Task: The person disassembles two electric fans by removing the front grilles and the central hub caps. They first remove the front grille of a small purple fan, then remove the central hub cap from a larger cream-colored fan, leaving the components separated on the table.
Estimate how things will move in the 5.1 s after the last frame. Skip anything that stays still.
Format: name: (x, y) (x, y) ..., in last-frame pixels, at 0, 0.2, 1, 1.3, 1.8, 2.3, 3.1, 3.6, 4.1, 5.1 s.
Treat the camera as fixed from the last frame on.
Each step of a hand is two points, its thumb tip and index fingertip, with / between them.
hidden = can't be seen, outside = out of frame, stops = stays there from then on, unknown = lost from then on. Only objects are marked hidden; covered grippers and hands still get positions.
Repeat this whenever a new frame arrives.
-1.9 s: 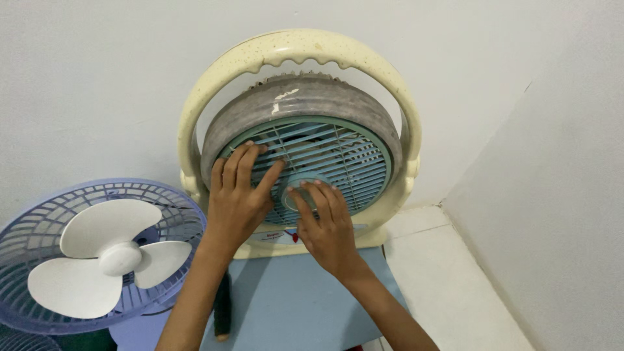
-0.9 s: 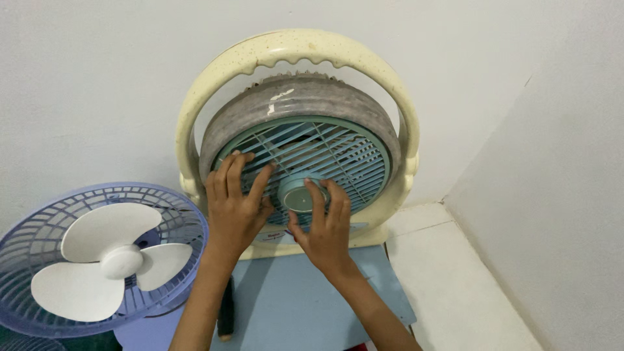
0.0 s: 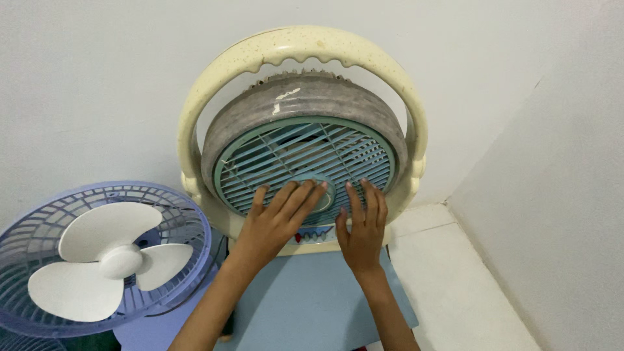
left hand: (297, 210)/(323, 186) (298, 209)/(313, 183) (311, 209)/(326, 184) (299, 211)/(320, 180) (274, 208)/(263, 178) (278, 211)/(261, 180) (287, 213)/(289, 186) (289, 216)/(294, 184) (288, 219)/(287, 183) (296, 200)/(295, 174)
right hand: (343, 208)/(350, 186) (342, 207)/(350, 185) (344, 210)/(350, 182) (335, 213)/(349, 184) (339, 209)/(361, 179) (336, 209)/(357, 181) (291, 212)/(312, 184) (291, 214)/(322, 185) (320, 216)/(336, 178) (334, 221)/(350, 197)

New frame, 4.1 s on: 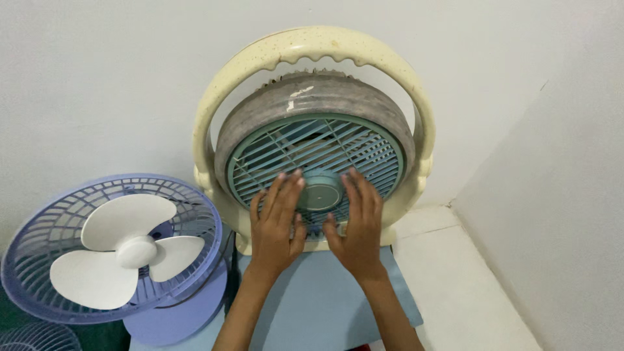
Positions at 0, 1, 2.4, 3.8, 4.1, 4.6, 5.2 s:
left hand: (297, 216)/(298, 180) (306, 198)/(307, 171) (268, 206)/(274, 167) (274, 191)/(271, 165) stops
right hand: (329, 214)/(347, 176) (341, 220)/(358, 196) (303, 214)/(309, 183) (294, 206)/(329, 179) (305, 211)/(306, 183) (303, 211)/(339, 186) (295, 202)/(323, 178)

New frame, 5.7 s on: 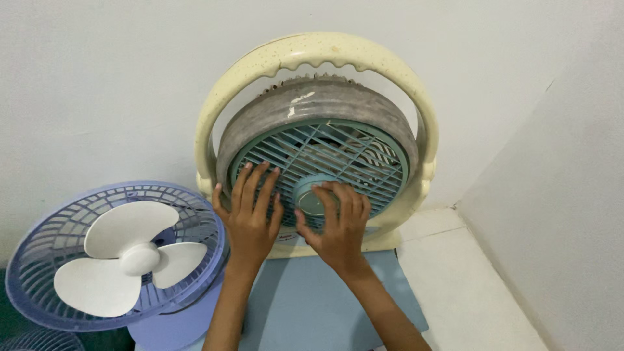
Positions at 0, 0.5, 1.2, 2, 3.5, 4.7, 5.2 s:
right hand: (299, 212)/(319, 186) (305, 214)/(333, 187) (297, 217)/(319, 185) (308, 219)/(299, 194) (322, 216)/(296, 194) (305, 217)/(308, 189) (319, 210)/(302, 189)

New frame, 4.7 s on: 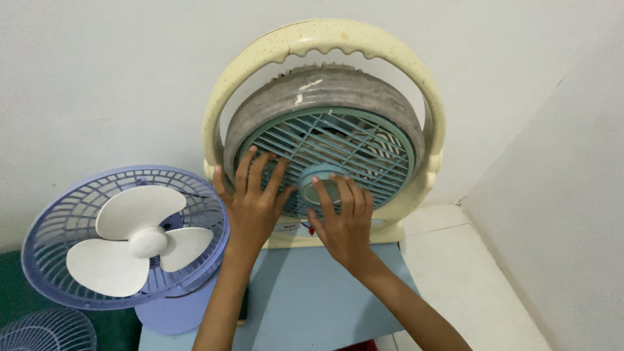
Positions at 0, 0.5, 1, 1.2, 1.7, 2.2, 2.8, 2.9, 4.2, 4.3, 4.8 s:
right hand: (309, 208)/(314, 180) (324, 202)/(308, 179) (308, 204)/(326, 174) (316, 203)/(321, 173) (325, 204)/(304, 181) (306, 205)/(336, 178) (326, 204)/(307, 184) (326, 206)/(303, 187) (286, 221)/(288, 203) (286, 227)/(287, 211) (300, 206)/(325, 181)

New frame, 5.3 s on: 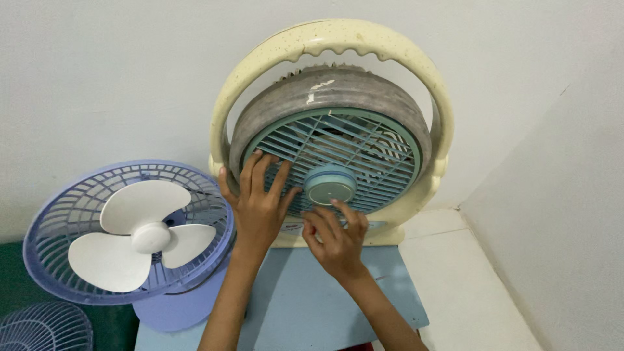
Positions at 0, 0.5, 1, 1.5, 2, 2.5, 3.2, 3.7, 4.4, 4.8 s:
right hand: (304, 220)/(309, 213) (313, 205)/(331, 178) (305, 213)/(305, 201) (316, 205)/(332, 179) (320, 208)/(318, 184) (326, 208)/(324, 177) (302, 218)/(318, 185) (304, 230)/(296, 209) (328, 207)/(342, 181) (308, 217)/(310, 192)

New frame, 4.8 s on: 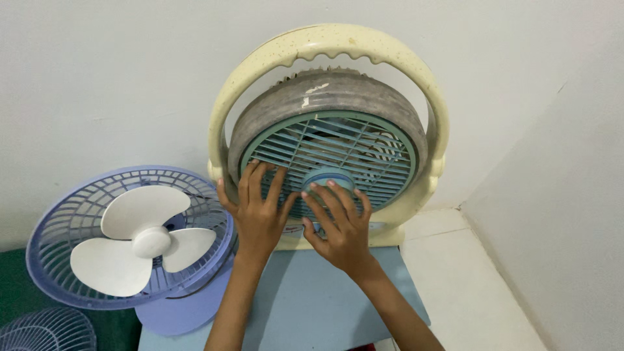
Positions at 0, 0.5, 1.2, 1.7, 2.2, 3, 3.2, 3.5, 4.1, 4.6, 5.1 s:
round teal hub cap: (328, 193) (324, 193) (326, 195) (328, 195) (328, 194) (326, 200) (328, 206) (330, 225) (338, 239) (332, 252) (279, 297)
left hand: (298, 193)/(282, 169) (310, 204)/(299, 179) (336, 212)/(324, 183) (324, 217)/(300, 191) (319, 221)/(297, 200) (313, 213)/(303, 203) (315, 220)/(306, 208) (311, 234)/(307, 221) (321, 250)/(313, 224) (321, 265)/(310, 236) (269, 312)/(257, 287)
right hand: (306, 218)/(307, 193) (336, 212)/(346, 186) (351, 214)/(362, 192) (351, 216)/(364, 191) (348, 215)/(360, 193) (347, 214)/(358, 188) (348, 219)/(358, 195) (348, 232)/(357, 211) (352, 258)/(352, 252) (345, 272)/(343, 263) (293, 315)/(288, 304)

